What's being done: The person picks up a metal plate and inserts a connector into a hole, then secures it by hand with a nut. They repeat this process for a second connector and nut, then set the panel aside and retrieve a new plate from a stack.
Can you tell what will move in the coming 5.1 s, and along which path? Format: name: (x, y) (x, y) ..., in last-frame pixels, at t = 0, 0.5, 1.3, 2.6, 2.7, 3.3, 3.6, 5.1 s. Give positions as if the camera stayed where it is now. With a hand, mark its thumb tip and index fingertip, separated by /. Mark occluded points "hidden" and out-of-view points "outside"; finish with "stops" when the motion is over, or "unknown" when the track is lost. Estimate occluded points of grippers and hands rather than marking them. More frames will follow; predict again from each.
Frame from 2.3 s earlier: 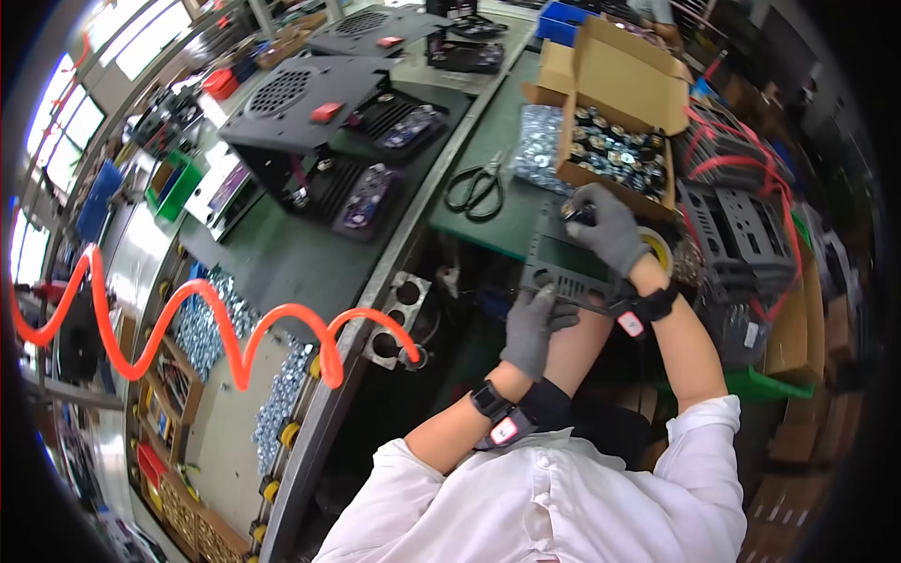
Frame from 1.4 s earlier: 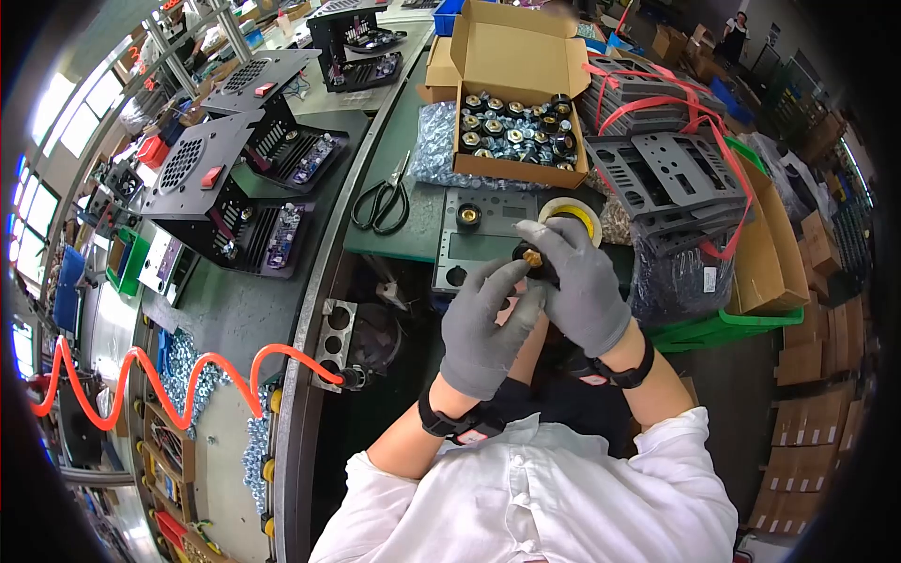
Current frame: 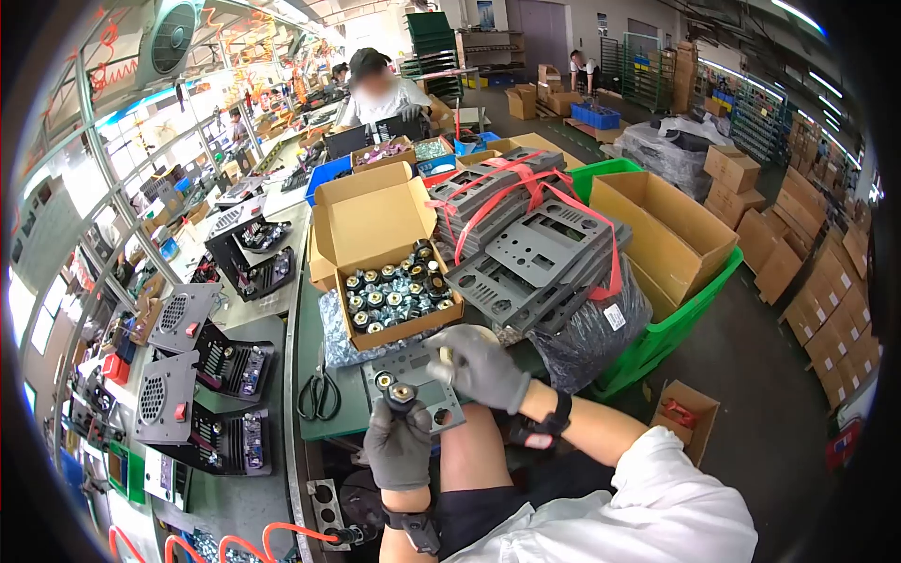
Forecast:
gray metal panel: (412, 388) (412, 388) (412, 388) (417, 394) (415, 394) (412, 402) (412, 403) (401, 408)
black and brass connector: (401, 397) (405, 394) (410, 400) (418, 433) stops
silver hex nut: (401, 393) (405, 388) (412, 393) (410, 421) (410, 423) (408, 440) (414, 439) (420, 434)
left hand: (379, 404)/(396, 389) (387, 402)/(403, 384) (384, 406)/(402, 393) (396, 448)/(414, 430) (395, 450)/(412, 431) (392, 453)/(416, 436) stops
right hand: (427, 381)/(422, 352) (419, 392)/(411, 369) (416, 397)/(410, 388) (408, 435)/(412, 419) (410, 438)/(412, 421) (414, 446)/(401, 434) (419, 442)/(405, 432) (422, 421)/(422, 414)

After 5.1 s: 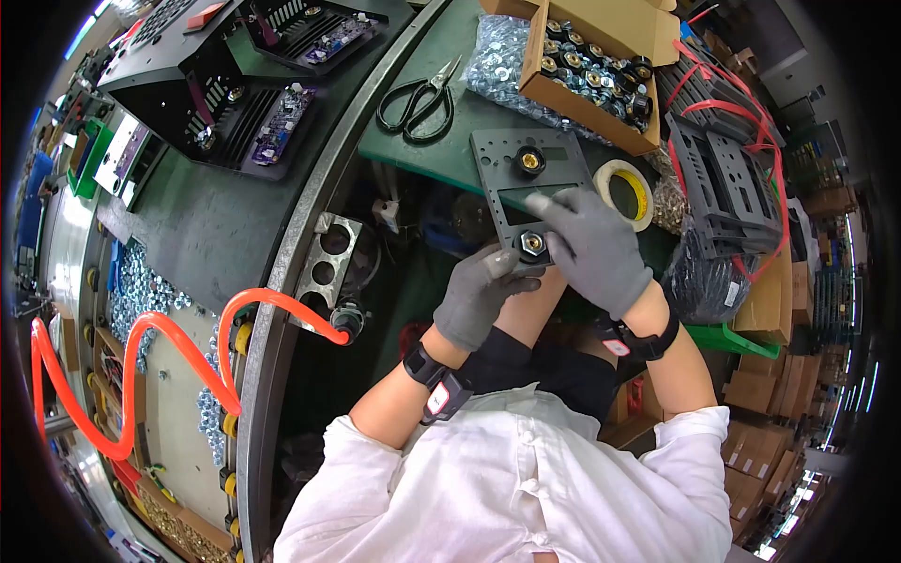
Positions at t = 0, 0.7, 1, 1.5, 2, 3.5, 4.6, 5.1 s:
black and brass connector: (532, 245) (517, 233) (514, 230) hidden hidden (536, 233) (505, 251) (507, 245)
black and brass connector: (529, 162) (529, 162) (525, 153) (540, 197) (586, 228) (596, 244) (572, 255) (576, 255)
silver hex nut: (532, 243) (518, 231) (516, 229) hidden hidden (537, 230) (505, 250) (507, 244)
silver hex nut: hidden hidden hidden (540, 191) hidden (604, 238) (589, 274) (589, 272)
left hand: (505, 251)/(534, 244) (489, 236)/(519, 229) (482, 226)/(510, 224) (561, 226)/(542, 193) (569, 222)/(580, 212) (568, 233)/(592, 228) (560, 279)/(571, 253) (553, 267)/(576, 265)
right hand: (556, 233)/(559, 225) (560, 237)/(551, 228) (521, 170)/(530, 134) (567, 232)/(566, 196) (610, 231)/(611, 201) (615, 258)/(612, 237) (575, 299)/(596, 278) (580, 296)/(600, 275)

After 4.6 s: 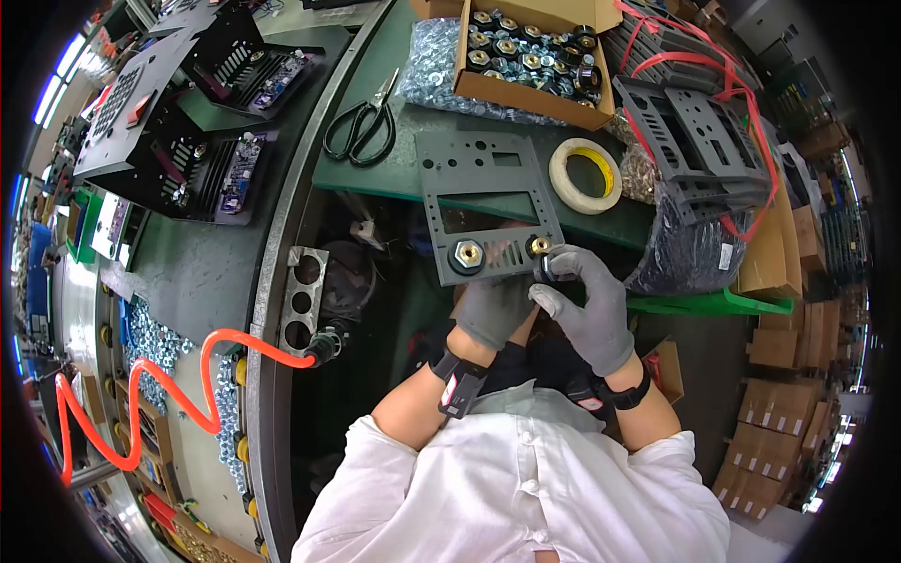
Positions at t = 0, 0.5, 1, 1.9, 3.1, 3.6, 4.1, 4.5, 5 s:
gray metal panel: (487, 207) (494, 202) (499, 214) (510, 198) hidden hidden hidden hidden hidden
gray metal panel: (718, 137) (718, 137) (718, 137) (718, 137) (718, 137) (742, 137) (494, 220) (484, 212) (500, 190)
black and brass connector: (467, 255) (460, 250) (478, 279) (512, 308) hidden hidden hidden hidden hidden
black and brass connector: (539, 246) (536, 247) (558, 259) (602, 267) hidden hidden hidden hidden hidden
silver hex nut: (467, 253) (460, 249) (480, 279) (513, 311) hidden hidden hidden hidden hidden
silver hex nut: (546, 266) (545, 264) (560, 260) (599, 266) hidden hidden hidden hidden hidden
left hand: (530, 273)/(539, 244) (513, 264)/(538, 257) (542, 291)/(552, 277) (584, 306)/(586, 275) (699, 363)/(707, 322) (651, 317)/(651, 269) (422, 255)/(428, 231) (433, 255)/(429, 232) (466, 234)/(467, 217)
right hand: (536, 293)/(554, 268) (539, 290)/(557, 265) (565, 278)/(565, 252) (645, 315)/(641, 284) (808, 210)/(810, 202) (735, 164)/(757, 123) (592, 101)/(580, 78) (550, 52)/(563, 44) (541, 56)/(555, 40)

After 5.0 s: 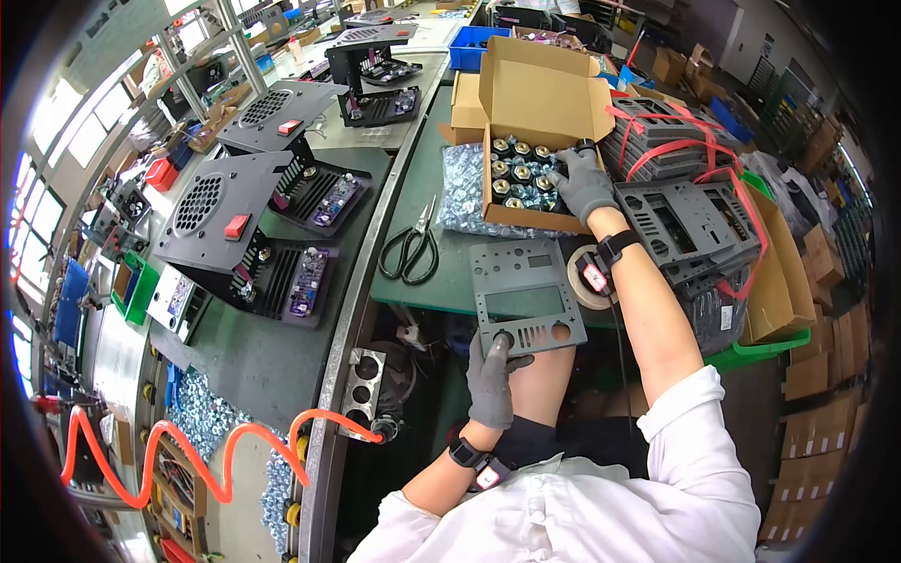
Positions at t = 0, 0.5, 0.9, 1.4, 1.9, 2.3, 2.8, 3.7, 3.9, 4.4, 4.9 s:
black and brass connector: hidden hidden hidden (551, 318) (559, 349) (538, 345) (500, 314) (462, 340) (477, 340) (509, 339) (505, 341)
black and brass connector: hidden (559, 161) (503, 252) (537, 257) stops
silver hex nut: hidden hidden hidden hidden hidden hidden (501, 310) (523, 307) (508, 319) (516, 324) (506, 339)
left hand: (501, 337)/(500, 323) (499, 336)/(500, 324) (495, 337)/(500, 328) (495, 354)/(465, 321) (559, 370)/(554, 345) (530, 351)/(531, 337) (470, 321)/(495, 305) (442, 346)/(458, 338) (462, 346)/(479, 338) (480, 347)/(508, 331) (485, 354)/(507, 339)
right hand: (550, 174)/(560, 156) (545, 168)/(557, 159) (501, 266)/(501, 245) (553, 332)/(553, 293) (569, 358)/(569, 327) (545, 339)/(549, 322) (554, 284)/(564, 247) (515, 332)/(523, 311) (510, 331)/(515, 318) (517, 336)/(521, 324) (516, 352)/(508, 333)

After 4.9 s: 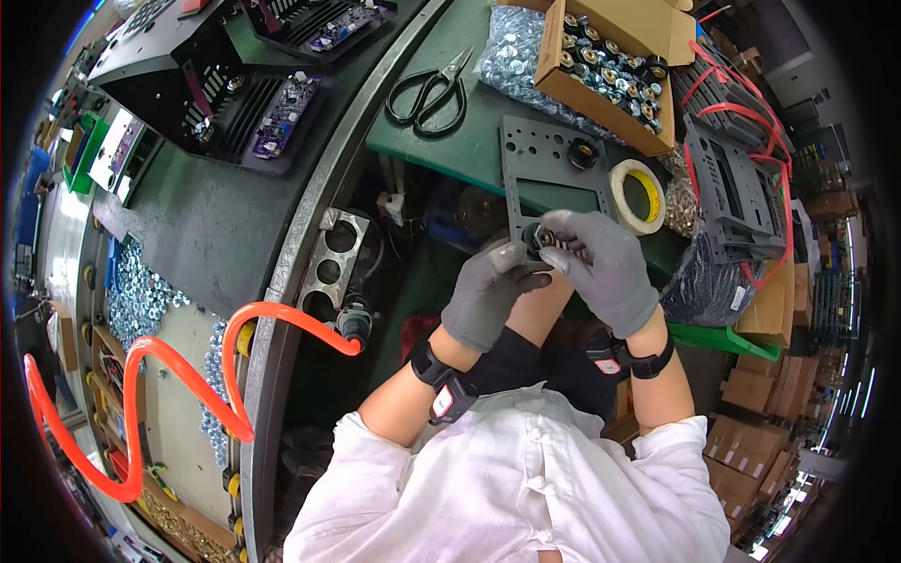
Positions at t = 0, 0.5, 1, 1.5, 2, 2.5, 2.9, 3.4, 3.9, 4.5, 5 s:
black and brass connector: (538, 238) (538, 241) (541, 236) (541, 240) (540, 241) (542, 235) (543, 230) (531, 218) stops
black and brass connector: (583, 153) (583, 153) (583, 153) (583, 153) (583, 153) (583, 153) (583, 153) (583, 153) (583, 149) (616, 250) (626, 247)
silver hex nut: (545, 236) (540, 237) (540, 234) (539, 237) (541, 240) (540, 233) (538, 228) (526, 215) (520, 215) (527, 216) (534, 217)
left hand: (511, 248)/(538, 236) (512, 248)/(541, 242) (509, 242)/(540, 236) (509, 244)/(538, 245) (513, 247)/(540, 243) (513, 241)/(544, 235) (509, 233)/(538, 230) (498, 218)/(527, 213) (494, 210)/(510, 209) (603, 277)/(631, 244) (634, 280)/(630, 249)
right hand: (553, 257)/(550, 229) (547, 241)/(561, 231) (563, 245)/(566, 233) (554, 251)/(555, 237) (549, 251)/(545, 232) (575, 243)/(563, 228) (569, 250)/(567, 236) (553, 260)/(561, 228) (580, 163)/(595, 134) (649, 271)/(641, 204) (653, 238)/(640, 225)

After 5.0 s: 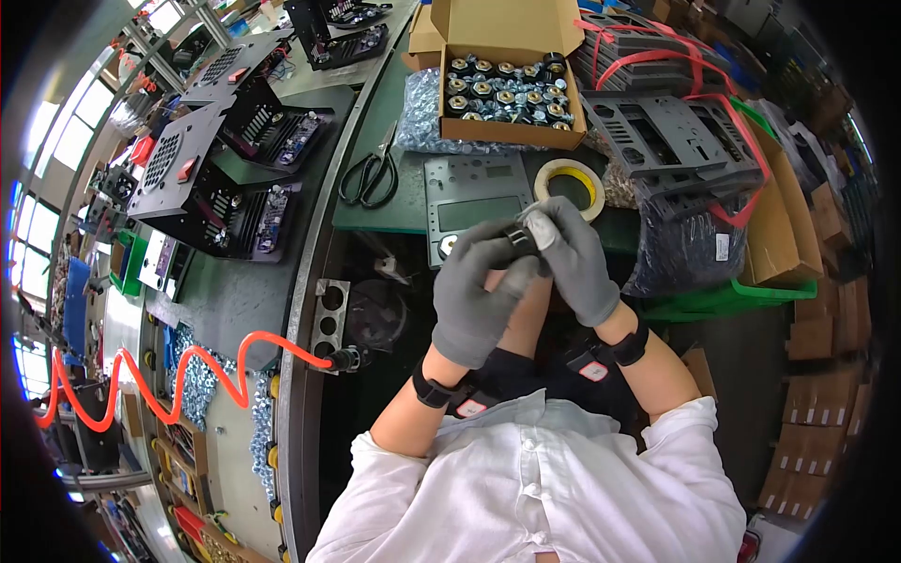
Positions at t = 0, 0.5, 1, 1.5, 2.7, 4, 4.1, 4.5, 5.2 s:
gray metal panel: (480, 211) (480, 211) (480, 211) (480, 211) (476, 215) (463, 232) (458, 234) (440, 230) (508, 195)
black and brass connector: (450, 246) (450, 246) (450, 246) (450, 246) (453, 250) (468, 301) (469, 307) (456, 305) (494, 300)
black and brass connector: (522, 241) (476, 213) (488, 215) (487, 245) (520, 252) (531, 263) (532, 261) (524, 254) (582, 256)
silver hex nut: (450, 245) (450, 245) (450, 245) (450, 245) (458, 249) (477, 303) (479, 310) (463, 308) (488, 302)
silver hex nut: hidden (478, 209) (492, 208) (488, 243) (524, 265) (520, 261) (523, 258) (519, 253) (586, 257)
left hand: (531, 267)/(513, 241) (446, 224)/(476, 206) (448, 226)/(478, 212) (454, 249)/(486, 236) (507, 276)/(522, 256) (525, 294)/(527, 277) (531, 300)/(531, 278) (523, 285)/(525, 266) (576, 287)/(570, 260)
right hand: (531, 224)/(524, 217) (517, 205)/(528, 155) (516, 211)/(515, 178) (489, 273)/(498, 237) (522, 286)/(533, 264) (526, 276)/(521, 247) (525, 277)/(526, 250) (557, 268)/(547, 253) (633, 297)/(622, 257)

